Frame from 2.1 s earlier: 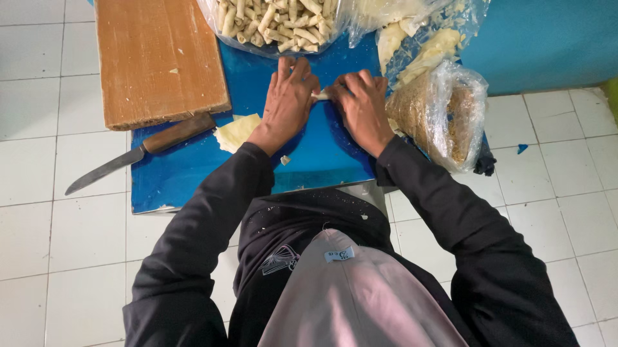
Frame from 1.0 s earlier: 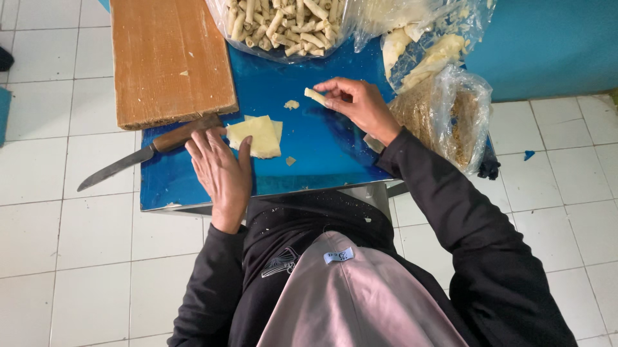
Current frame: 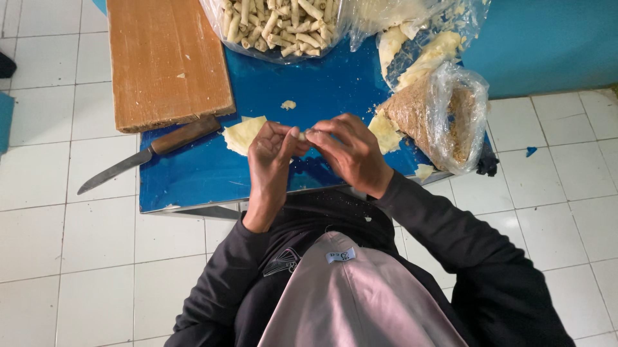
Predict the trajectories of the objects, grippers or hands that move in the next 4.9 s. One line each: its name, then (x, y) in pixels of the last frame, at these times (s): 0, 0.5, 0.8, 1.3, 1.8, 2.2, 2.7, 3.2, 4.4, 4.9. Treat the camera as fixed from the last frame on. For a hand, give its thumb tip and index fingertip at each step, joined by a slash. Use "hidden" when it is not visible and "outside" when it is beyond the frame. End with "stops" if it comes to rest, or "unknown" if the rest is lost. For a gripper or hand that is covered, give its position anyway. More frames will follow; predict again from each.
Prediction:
stack of pale yellow pastry wrappers: (245, 135) (245, 135) (258, 140) (375, 105) (293, 128) (326, 76) (351, 53) (358, 111) (306, 123) (306, 129)
left hand: (297, 128)/(295, 132) (243, 145)/(216, 136) (248, 145)/(232, 135) (246, 141)/(229, 121) (214, 127)/(222, 117) (213, 133)/(231, 127) (283, 130)/(285, 122) (311, 138)/(304, 103) (308, 129)/(308, 112) (313, 139)/(309, 115)
right hand: (315, 140)/(308, 131) (286, 26)/(293, 31) (261, 142)/(266, 120) (366, 109)/(376, 96) (302, 139)/(308, 124) (338, 68)/(343, 55) (366, 59)/(363, 54) (366, 105)/(361, 107) (311, 135)/(316, 127) (319, 134)/(317, 132)

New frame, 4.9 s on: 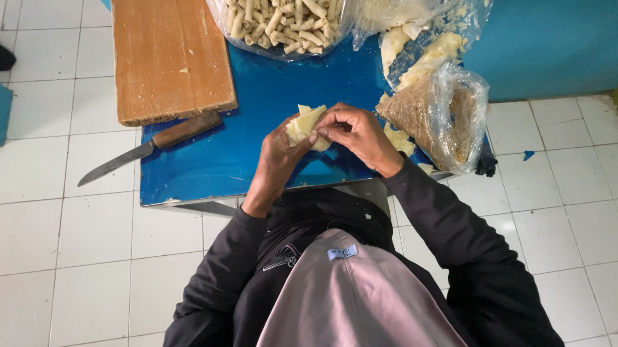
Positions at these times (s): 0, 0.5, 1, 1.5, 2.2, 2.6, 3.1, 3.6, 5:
stack of pale yellow pastry wrappers: (307, 126) (301, 138) (278, 133) (259, 134) stops
thin pastry wrapper for a small roll: hidden (326, 125) (348, 91) (325, 128) stops
left hand: (314, 137)/(310, 113) (294, 139)/(292, 128) (266, 125)/(255, 114) (266, 134)/(249, 110) (315, 152)/(324, 136) (313, 155)/(325, 140) (311, 144)/(307, 128) (315, 157)/(316, 140) (309, 143)/(303, 137)
right hand: (320, 132)/(318, 131) (342, 114)/(336, 112) (354, 92)/(350, 90) (340, 143)/(324, 129) (414, 72)/(418, 79) (412, 78)/(400, 81) (413, 81)/(392, 90) (353, 128)/(324, 125) (462, 136)/(454, 138)

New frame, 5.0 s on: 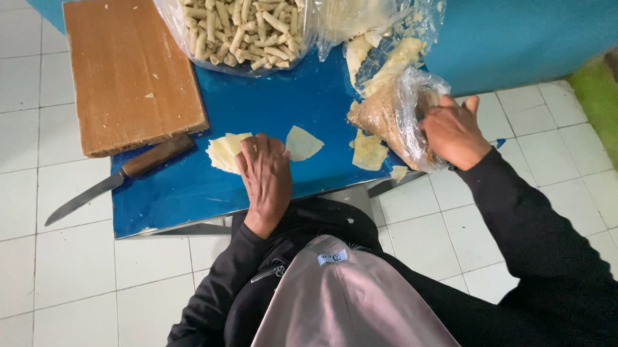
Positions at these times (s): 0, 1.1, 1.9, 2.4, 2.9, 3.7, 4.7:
left hand: (287, 155)/(280, 149) (292, 147)/(287, 134) (299, 150)/(297, 136) (297, 148)/(293, 134) (305, 162)/(302, 144) (299, 150)/(297, 143) (295, 141)/(294, 132)
right hand: (435, 133)/(427, 135) (302, 148)/(301, 146) (345, 162)/(327, 152) (329, 159)/(317, 141) (319, 147)/(313, 141) (309, 148)/(307, 140) (306, 138)/(307, 132)

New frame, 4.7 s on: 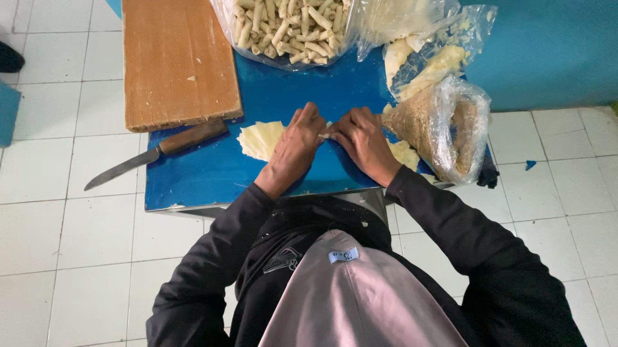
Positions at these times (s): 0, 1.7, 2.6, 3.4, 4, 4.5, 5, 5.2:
stack of pale yellow pastry wrappers: (262, 140) (284, 143) (289, 141) (281, 138) (264, 136) stops
thin pastry wrapper for a small roll: (325, 134) hidden (314, 85) stops
thin pastry wrapper for a small roll: hidden hidden hidden (330, 116) (331, 138) stops
left hand: (321, 138)/(322, 129) (269, 135)/(257, 127) (277, 139)/(271, 128) (256, 144)/(253, 135) (306, 148)/(302, 133) (315, 156)/(313, 142) (318, 162)/(317, 144) (319, 161)/(317, 143)

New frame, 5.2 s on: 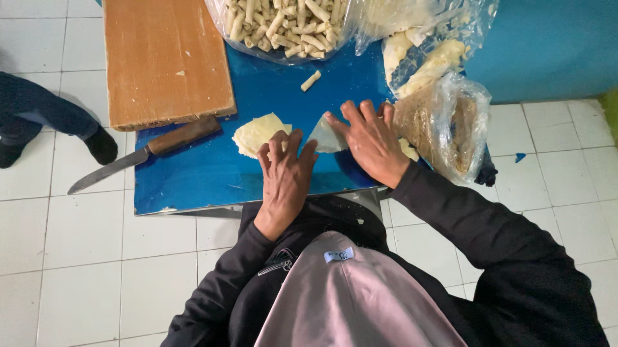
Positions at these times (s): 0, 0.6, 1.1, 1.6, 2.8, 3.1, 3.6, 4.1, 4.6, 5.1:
left hand: (316, 159)/(313, 141) (313, 156)/(311, 140) (311, 149)/(298, 137) (312, 145)/(310, 138) (325, 151)/(324, 132) (320, 141)/(323, 129) (319, 142)/(324, 132) (324, 142)/(323, 138) (324, 143)/(328, 135) (323, 131)/(322, 131)
right hand: (351, 129)/(328, 113) (407, 110)/(379, 97) (457, 155)/(448, 154) (445, 150)/(436, 146) (361, 155)/(342, 134) (367, 156)/(352, 147) (351, 150)/(347, 133) (341, 136)/(343, 133) (335, 143)/(336, 135) (333, 140)/(334, 135)

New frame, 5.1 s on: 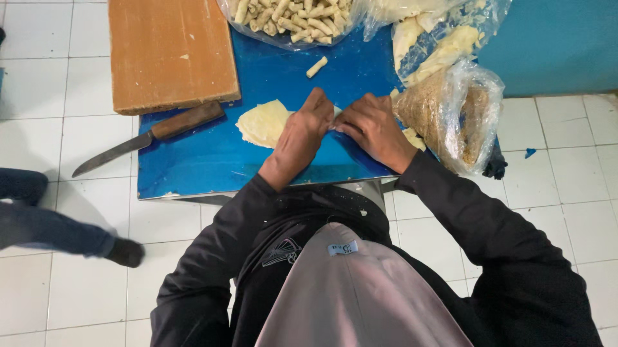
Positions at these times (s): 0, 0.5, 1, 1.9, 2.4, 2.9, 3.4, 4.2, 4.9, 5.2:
stack of pale yellow pastry wrappers: (264, 123) (264, 123) (264, 123) (264, 123) (274, 124) (277, 123) (284, 122) (303, 116) (285, 111) (289, 109)
thin pastry wrapper for a small roll: (335, 118) (336, 115) (329, 113) (324, 81) hidden hidden hidden hidden hidden hidden
thin translucent pastry wrapper: hidden hidden hidden hidden hidden hidden hidden (322, 105) (366, 90) (332, 125)
left hand: (328, 120)/(328, 119) (329, 122)/(327, 117) (315, 122)/(313, 108) (264, 128)/(246, 116) (263, 123)/(252, 115) (260, 126)/(254, 112) (266, 123)/(265, 111) (299, 113)/(295, 114) (266, 113)/(270, 111) (271, 115)/(275, 114)
right hand: (338, 129)/(339, 124) (342, 127)/(340, 120) (357, 128)/(336, 110) (330, 73)/(318, 32) (322, 66)/(311, 64) unknown

